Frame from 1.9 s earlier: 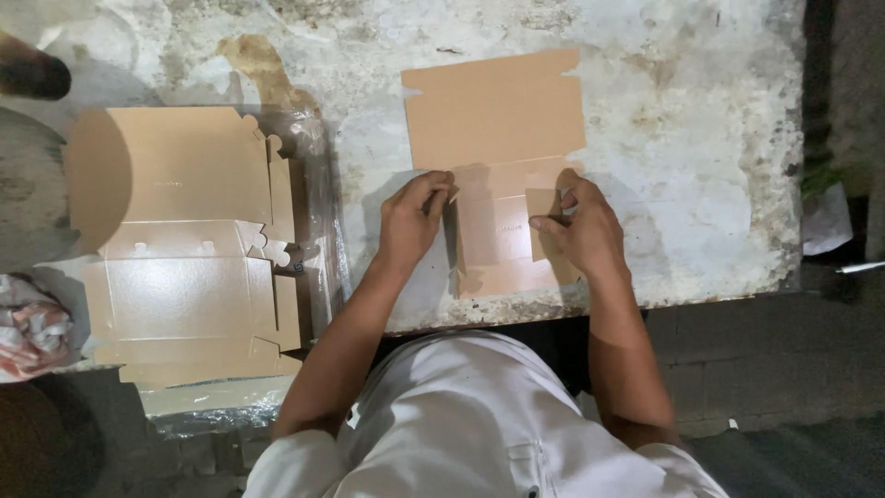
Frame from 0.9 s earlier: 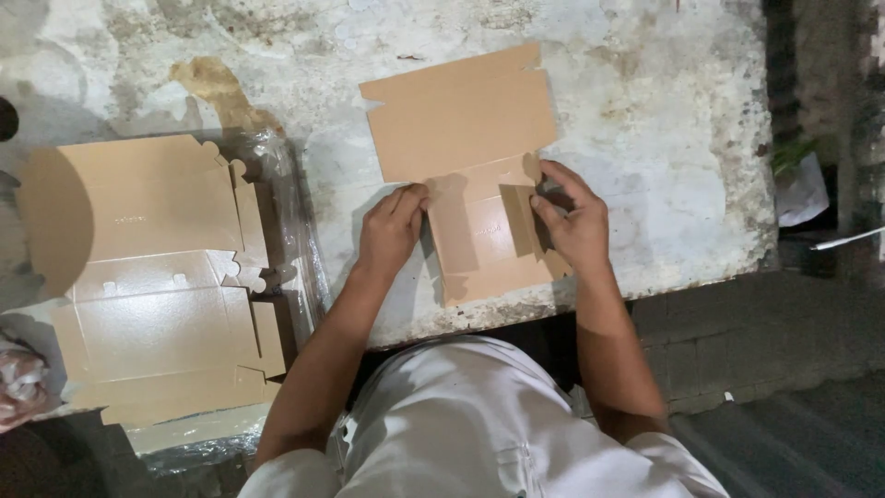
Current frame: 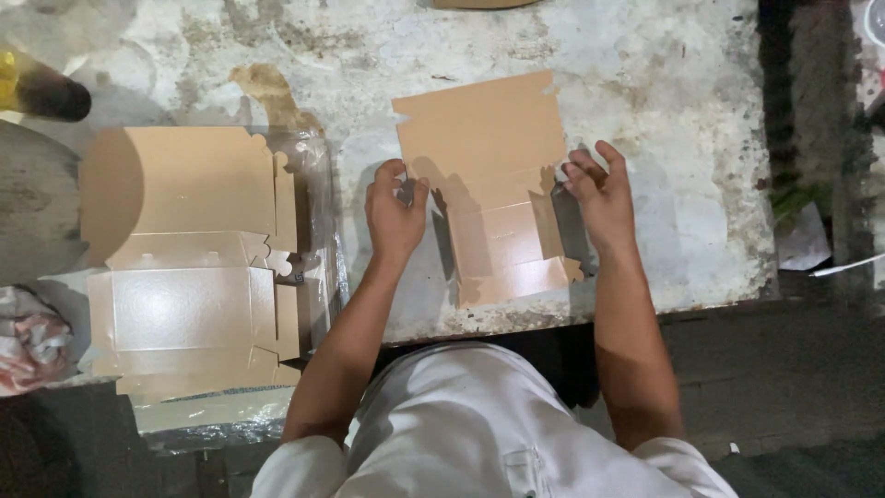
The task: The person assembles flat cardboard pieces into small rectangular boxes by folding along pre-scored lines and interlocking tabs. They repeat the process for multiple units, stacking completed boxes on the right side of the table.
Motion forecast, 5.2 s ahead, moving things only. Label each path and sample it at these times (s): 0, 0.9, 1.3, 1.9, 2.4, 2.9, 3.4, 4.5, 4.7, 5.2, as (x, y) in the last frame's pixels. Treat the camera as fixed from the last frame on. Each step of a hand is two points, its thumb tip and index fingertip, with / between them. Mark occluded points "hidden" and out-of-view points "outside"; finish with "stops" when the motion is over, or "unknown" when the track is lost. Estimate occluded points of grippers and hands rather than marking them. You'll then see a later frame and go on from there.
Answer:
brown cardboard box blank: (495, 188) (465, 213) (462, 215) (462, 212) (459, 207) (454, 213) (449, 214) stops
left hand: (420, 182)/(399, 167) (418, 198)/(405, 164) (402, 187)/(406, 172) (413, 203)/(410, 170) (401, 164)/(390, 138) (394, 127)/(376, 107) (397, 131)/(398, 111) (393, 127)/(372, 113) (405, 112)/(384, 95) (376, 120)/(402, 106)
right hand: (573, 167)/(601, 147) (527, 175)/(524, 157) (517, 166)/(500, 157) (507, 182)/(501, 144) (521, 155)/(536, 119) (516, 133)/(546, 109) (496, 155)/(542, 117) (513, 150)/(532, 118) (506, 135)/(530, 102) (526, 121)/(505, 108)

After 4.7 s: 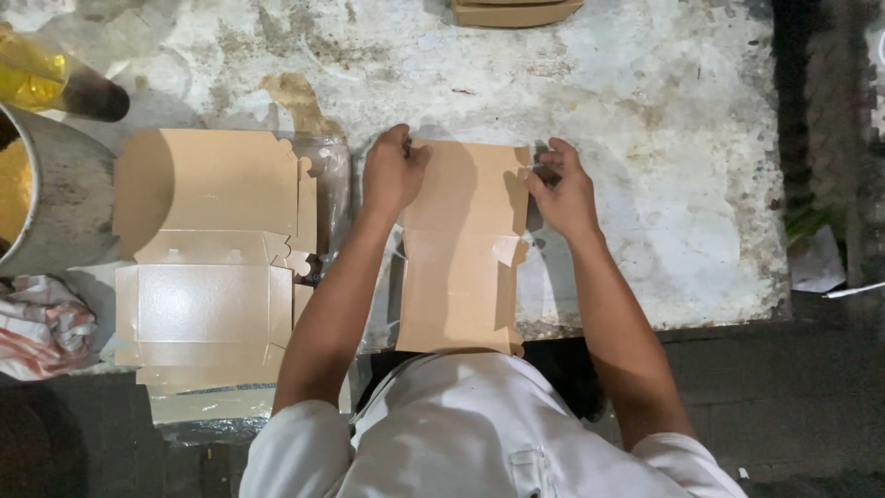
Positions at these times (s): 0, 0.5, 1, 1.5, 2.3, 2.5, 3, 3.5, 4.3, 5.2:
brown cardboard box blank: (463, 245) (464, 245) (465, 256) (463, 264) (461, 266) (462, 262) (468, 256) (484, 235) (481, 261) (500, 260)
left hand: (425, 150)/(405, 132) (396, 157)/(423, 143) (415, 185)/(448, 144) (444, 197)/(449, 194) (415, 212)/(432, 191) (407, 211)/(416, 190) (468, 186)/(474, 163) (452, 152)/(447, 158) (443, 299)/(480, 254) (439, 294)/(468, 248)
right hand: (525, 176)/(551, 144) (547, 164)/(526, 150) (521, 185)/(522, 170) (522, 207)/(517, 205) (520, 234)/(508, 198) (524, 225)/(529, 186) (488, 295)/(476, 257) (513, 260)/(516, 217) (506, 295)/(512, 260) (438, 291)/(463, 297)

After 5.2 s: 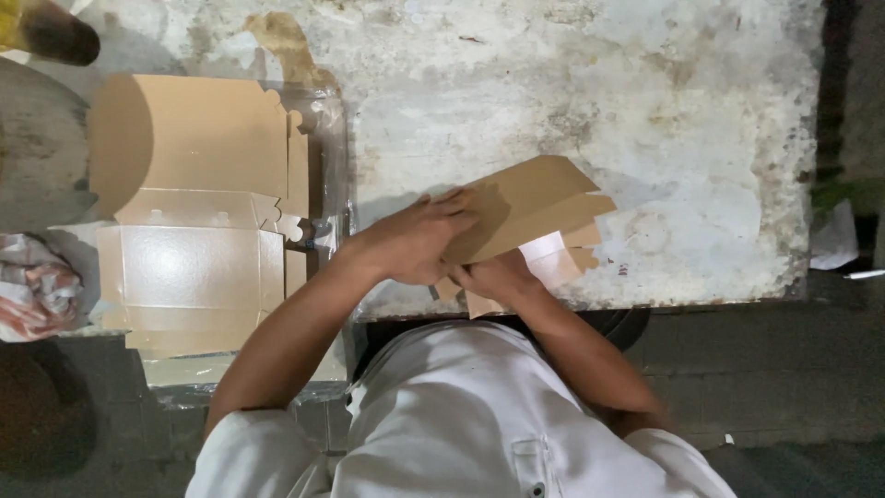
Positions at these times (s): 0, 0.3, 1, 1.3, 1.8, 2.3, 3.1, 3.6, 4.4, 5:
brown cardboard box blank: (519, 221) (512, 227) (508, 234) (512, 232) (510, 189) (504, 189) (553, 237) (546, 241) (492, 165) (496, 155)
left hand: (451, 256)/(485, 207) (456, 270)/(494, 222) (458, 268)/(493, 233) (461, 263)/(493, 236) (429, 151)/(437, 130) (445, 187)/(445, 188) (480, 280)/(528, 235) (483, 291)/(521, 246) (418, 163)/(382, 145) (490, 268)/(488, 260)
right hand: (448, 252)/(475, 261) (555, 246)/(559, 238) (501, 217)/(491, 184) (565, 184)/(566, 151) (510, 242)/(533, 196) (481, 263)/(537, 181) (574, 228)/(600, 193) (558, 223)/(576, 175) (578, 262)/(602, 207) (548, 260)/(551, 233)

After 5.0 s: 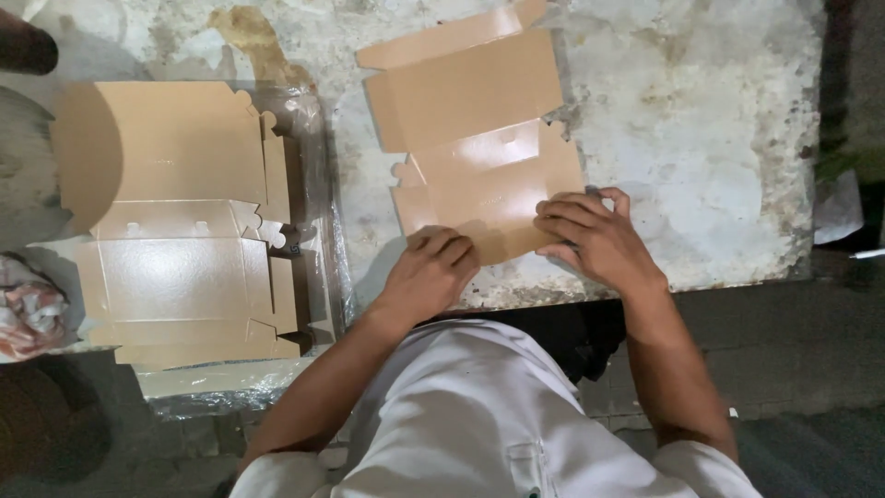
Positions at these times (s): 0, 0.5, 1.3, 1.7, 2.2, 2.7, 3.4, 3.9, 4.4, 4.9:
brown cardboard box blank: (477, 145) (478, 146) (480, 135) (477, 126) (493, 127) (568, 221) stops
left hand: (477, 263)/(475, 255) (462, 231)/(425, 239) (466, 247)/(436, 202) (421, 203)/(434, 180) (486, 246)/(466, 241) (479, 231)/(468, 209) (487, 230)/(500, 220) (487, 219)/(499, 212) (487, 213)/(495, 211) (477, 219)/(489, 214)
right hand: (536, 252)/(539, 223) (523, 221)/(560, 200) (593, 204)/(617, 177) (542, 241)/(548, 205) (499, 243)/(501, 232) (503, 230)/(507, 236) (510, 228)/(503, 223) (502, 228)/(500, 224) (498, 227)/(497, 223) (492, 230)/(497, 205)

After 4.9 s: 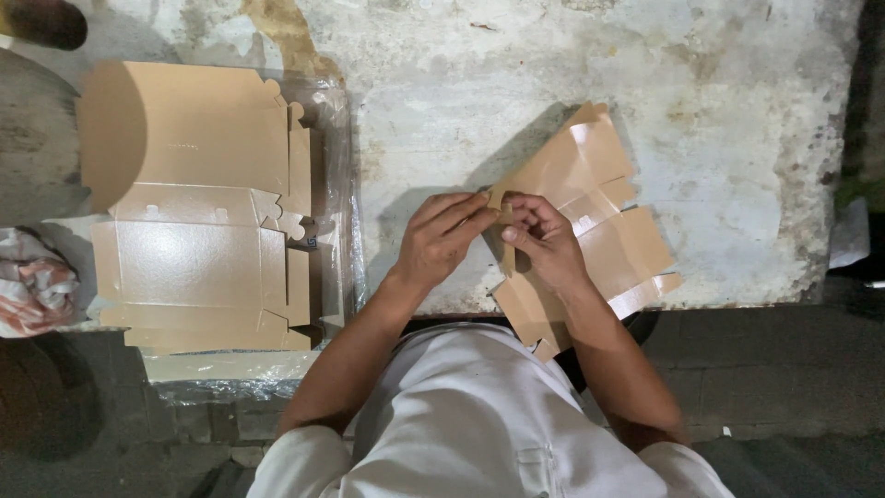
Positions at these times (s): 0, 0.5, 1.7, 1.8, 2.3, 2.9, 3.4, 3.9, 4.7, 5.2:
brown cardboard box blank: (584, 225) (585, 229) (507, 145) (482, 140) (462, 170) (448, 187) (452, 197) (447, 189) stops
left hand: (488, 216)/(500, 212) (493, 214)/(507, 205) (546, 170)/(550, 147) (576, 189)/(573, 144) (554, 194)/(570, 182) (539, 194)/(546, 186) (546, 204)/(552, 203) (557, 199)/(561, 195) (549, 187)/(554, 184) (552, 188)/(557, 174)
right hand: (501, 229)/(507, 203) (493, 234)/(495, 216) (604, 124)/(624, 112) (580, 145)/(596, 132) (567, 191)/(591, 163) (552, 202)/(578, 188) (557, 214)/(556, 199) (569, 196)/(587, 180) (577, 169)/(576, 172) (572, 165)/(568, 169)

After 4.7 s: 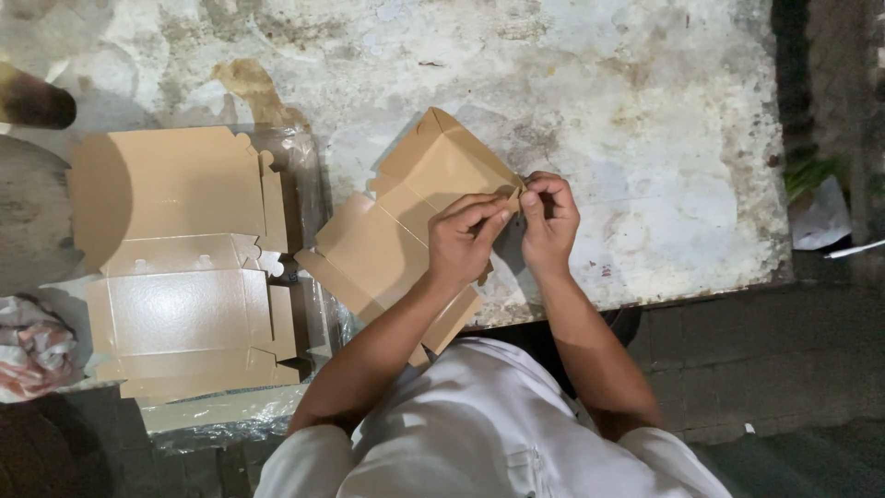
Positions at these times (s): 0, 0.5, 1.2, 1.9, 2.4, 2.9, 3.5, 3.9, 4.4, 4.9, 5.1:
brown cardboard box blank: (412, 224) (408, 222) (415, 218) (453, 202) (444, 206) (452, 204) (466, 163) (442, 190) (500, 190) (509, 240) (527, 238)
left hand: (506, 208)/(510, 205) (508, 209)/(510, 195) (518, 233)/(523, 194) (493, 206)/(495, 204) (495, 222)/(490, 237) (497, 226)/(487, 251) (511, 232)/(504, 239) (515, 215)/(502, 242) (440, 195)/(414, 169) (477, 250)/(468, 168) (496, 249)/(498, 179)
right hand: (531, 189)/(533, 191) (525, 186)/(523, 190) (524, 196)/(524, 188) (520, 236)/(519, 214) (513, 224)/(534, 225) (514, 225)/(536, 230) (514, 234)/(538, 227) (527, 214)/(546, 201) (561, 198)/(573, 172) (559, 205)/(555, 197) (556, 196)/(566, 184)

